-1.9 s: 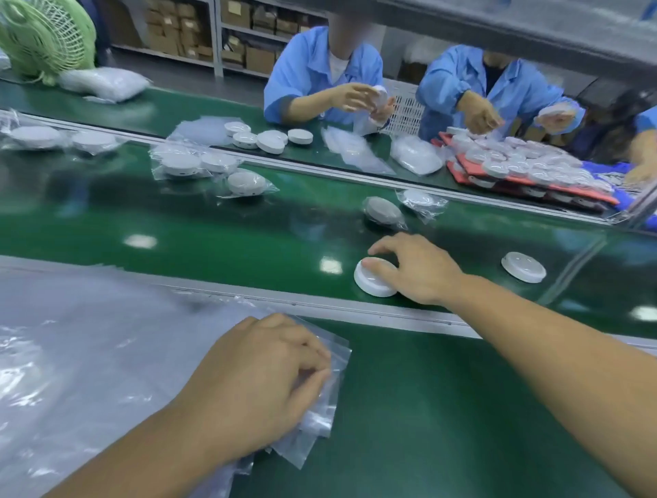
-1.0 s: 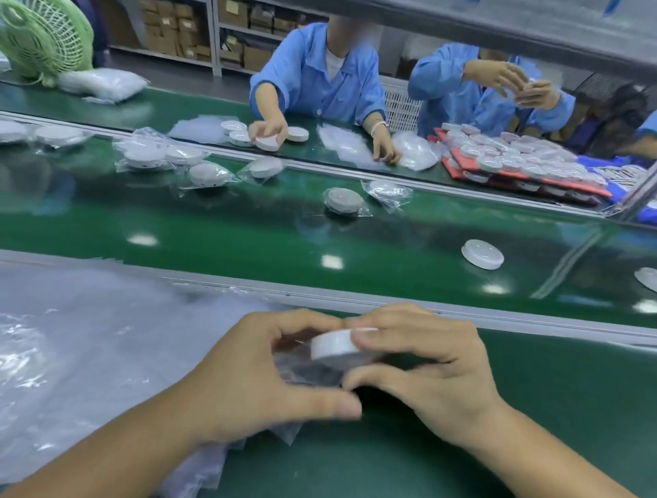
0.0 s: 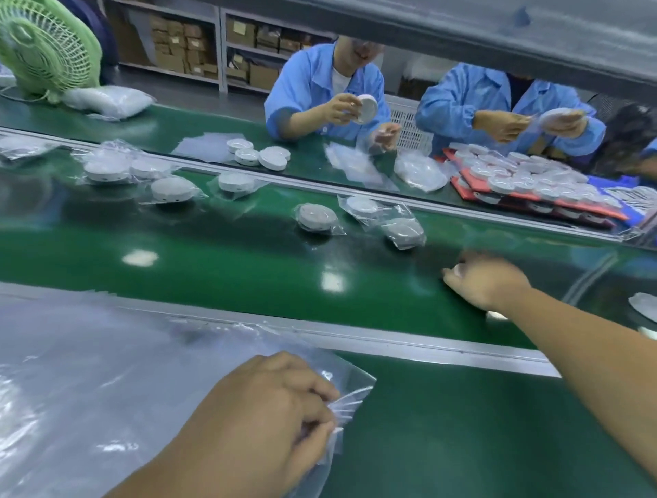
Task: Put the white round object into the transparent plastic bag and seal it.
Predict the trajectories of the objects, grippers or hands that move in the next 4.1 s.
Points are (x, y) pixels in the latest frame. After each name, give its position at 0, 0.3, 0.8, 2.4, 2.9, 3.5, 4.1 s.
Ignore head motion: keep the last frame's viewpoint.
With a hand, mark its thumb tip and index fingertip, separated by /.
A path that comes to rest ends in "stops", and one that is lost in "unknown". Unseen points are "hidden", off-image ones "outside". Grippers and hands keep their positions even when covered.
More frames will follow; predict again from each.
white round disc: (462, 271) (459, 331) (400, 429) (433, 300) stops
white round disc: hidden hidden hidden outside outside (424, 438) (427, 464)
transparent plastic bag: (341, 390) (338, 397) (345, 420) (434, 300) stops
transparent plastic bag: hidden hidden hidden hidden (348, 421) (349, 431) (364, 441)
left hand: (340, 452)/(337, 453) (341, 404)/(350, 407) (399, 468)/(388, 364) outside (353, 448)/(347, 433) (360, 420)/(370, 416) (367, 421)/(375, 430)
right hand: (443, 271)/(463, 275) (457, 286)/(441, 292) (390, 412)/(401, 369) outside/(456, 413) outside (430, 427)/(418, 406) (430, 447)/(419, 437)

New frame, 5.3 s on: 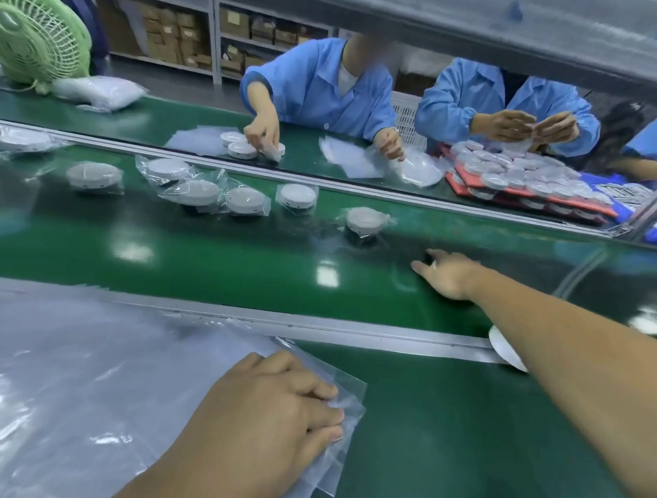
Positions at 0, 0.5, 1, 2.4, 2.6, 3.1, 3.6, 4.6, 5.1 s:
white round disc: hidden (450, 356) (395, 453) (200, 234) stops
white round disc: outside outside outside (453, 411) (422, 456) (366, 445) (389, 223) (302, 242) (302, 242)
white round disc: (508, 347) (508, 347) (508, 347) (508, 347) (508, 347) (508, 347) (508, 347) (377, 413) (363, 381)
transparent plastic bag: (337, 400) (336, 412) (359, 427) (197, 234) stops
transparent plastic bag: hidden hidden hidden (365, 455) (363, 453) (358, 426) (387, 223) (295, 242) (295, 242)
transparent plastic bag: hidden hidden hidden hidden hidden hidden (322, 407) (356, 427) (363, 383)
left hand: (348, 444)/(351, 447) (342, 406)/(348, 405) (408, 466)/(389, 372) (346, 436)/(341, 435) (348, 410)/(350, 407) (357, 378)/(352, 341) (338, 434)/(338, 421) (356, 403)/(367, 384) (330, 351)/(324, 324)
right hand: (411, 260)/(427, 249) (457, 323)/(421, 300) (390, 432)/(388, 377) (445, 402)/(426, 365) (429, 432)/(406, 430) (357, 367)/(359, 354) (402, 233)/(395, 227) (384, 413)/(397, 403) (359, 304)/(384, 339)

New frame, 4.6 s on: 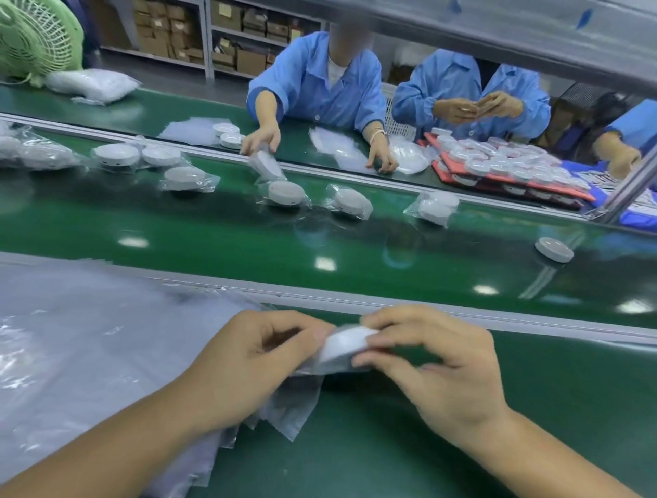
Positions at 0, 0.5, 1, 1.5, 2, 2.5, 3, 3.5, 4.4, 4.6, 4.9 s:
white round disc: (344, 344) (330, 314) (317, 186) stops
white round disc: (554, 249) (554, 249) (554, 249) (554, 249) (554, 249) (554, 249) (554, 249) (554, 249) (554, 249) (554, 249) (397, 217)
transparent plastic bag: (326, 354) (330, 316) (318, 186) stops
transparent plastic bag: hidden hidden (288, 360) (289, 362) (297, 349) (310, 358) (310, 357) (312, 356) (316, 354) (314, 347) (308, 325)
left hand: (329, 342)/(341, 330) (306, 298)/(303, 279) (303, 338)/(312, 326) (299, 340)/(303, 330) (311, 350)/(306, 349) (309, 329)/(306, 338) (310, 344)/(300, 348) (301, 365)/(317, 362) (324, 366)/(321, 367) (311, 370)/(305, 379) (306, 356)/(298, 371)
right hand: (353, 351)/(364, 342) (336, 267)/(359, 298) (315, 229)/(305, 247) (304, 357)/(299, 334) (325, 341)/(318, 317) (331, 326)/(323, 330) (336, 323)/(327, 323) (359, 300)/(352, 310) (340, 315)/(341, 335) (371, 287)/(367, 287) (387, 223)/(398, 219)

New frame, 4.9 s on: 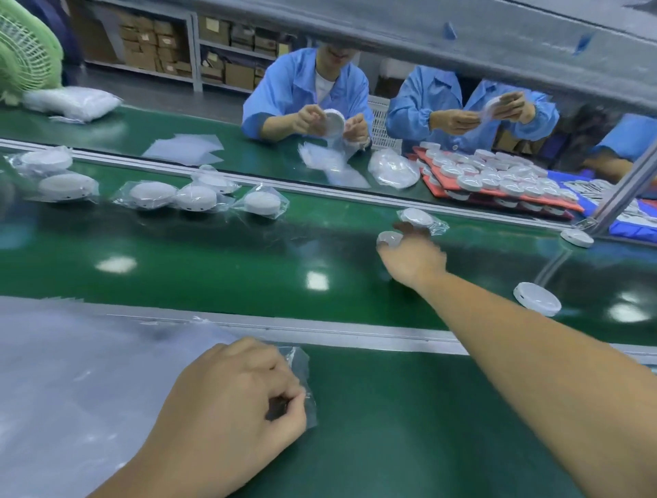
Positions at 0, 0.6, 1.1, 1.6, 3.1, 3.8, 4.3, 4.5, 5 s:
white round disc: (391, 241) (346, 274) (330, 396) (286, 395) (207, 240) stops
white round disc: (537, 299) (537, 299) (537, 299) (537, 299) (314, 406) (318, 430) (366, 232) (262, 255) (262, 255)
transparent plastic bag: (298, 382) (278, 363) (293, 392) (292, 386) (203, 242) stops
transparent plastic bag: hidden hidden hidden hidden (248, 491) hidden (366, 233) (258, 256) (258, 256)
left hand: (298, 406)/(289, 422) (292, 375)/(296, 388) (307, 371)/(316, 364) (303, 355)/(293, 321) (298, 375)/(305, 373) (304, 353)/(304, 335) (302, 403)/(297, 386) (305, 412)/(297, 397) (313, 404)/(307, 391)
right hand: (381, 244)/(391, 238) (361, 289)/(340, 262) (343, 369)/(345, 357) (312, 400)/(316, 352) (340, 394)/(324, 383) (334, 330)/(335, 327) (339, 253)/(332, 249) (325, 330)/(318, 327) (319, 359)/(317, 339)

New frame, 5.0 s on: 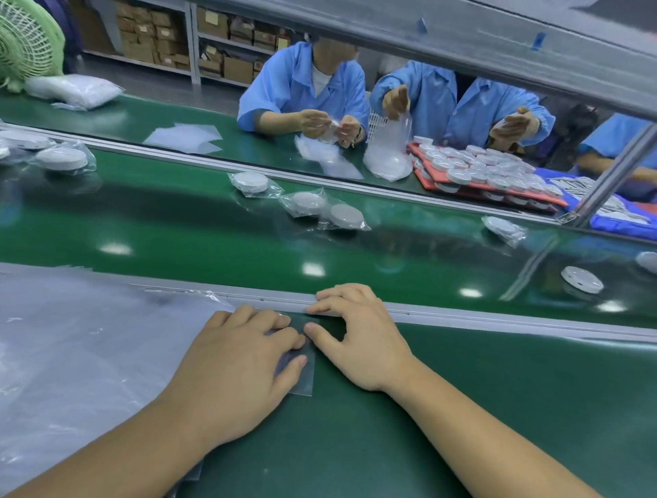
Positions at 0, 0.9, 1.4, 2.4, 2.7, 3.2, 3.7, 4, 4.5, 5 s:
white round disc: (582, 279) (582, 279) (582, 279) (582, 279) (582, 279) (582, 279) (582, 279) (582, 279) (435, 247) (317, 306)
transparent plastic bag: (298, 359) (298, 359) (298, 359) (303, 359) (304, 359) (304, 350) (306, 352) (313, 352) (301, 337) (299, 329)
left hand: (301, 358)/(297, 351) (301, 361)/(296, 362) (304, 356)/(304, 352) (304, 367)/(300, 358) (305, 367)/(301, 357) (304, 360)/(306, 360) (307, 359)/(304, 366) (308, 374)/(300, 389) (307, 360)/(308, 366) (307, 324)/(315, 318)
right hand: (308, 323)/(307, 309) (313, 320)/(311, 310) (313, 319)/(311, 311) (315, 315)/(313, 312) (316, 314)/(313, 312) (316, 315)/(314, 312) (315, 315)/(312, 310) (351, 275)/(349, 259) (434, 255)/(441, 250) (341, 333)/(328, 319)

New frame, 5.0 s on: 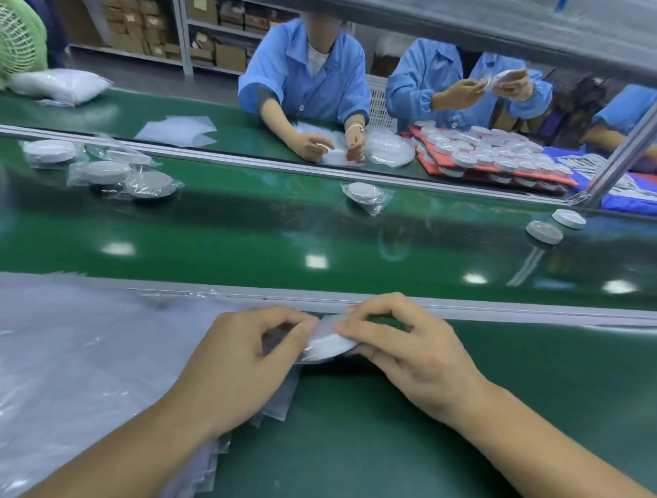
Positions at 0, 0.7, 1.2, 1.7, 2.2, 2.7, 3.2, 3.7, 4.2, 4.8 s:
white round disc: (328, 340) (247, 281) (308, 224) (317, 183) stops
transparent plastic bag: (306, 344) (276, 303) (308, 226) (317, 183) stops
left hand: (314, 327)/(322, 320) (294, 287)/(304, 284) (294, 314)/(291, 298) (313, 355)/(310, 337) (319, 354)/(306, 360) (314, 357)/(313, 359) (313, 355)/(308, 360) (313, 356)/(310, 360) (310, 356)/(309, 355) (310, 355)/(308, 352)
right hand: (350, 335)/(336, 321) (307, 289)/(342, 310) (343, 202)/(341, 227) (302, 285)/(298, 290) (318, 328)/(308, 321) (319, 323)/(316, 328) (317, 322)/(317, 331) (319, 322)/(314, 328) stops

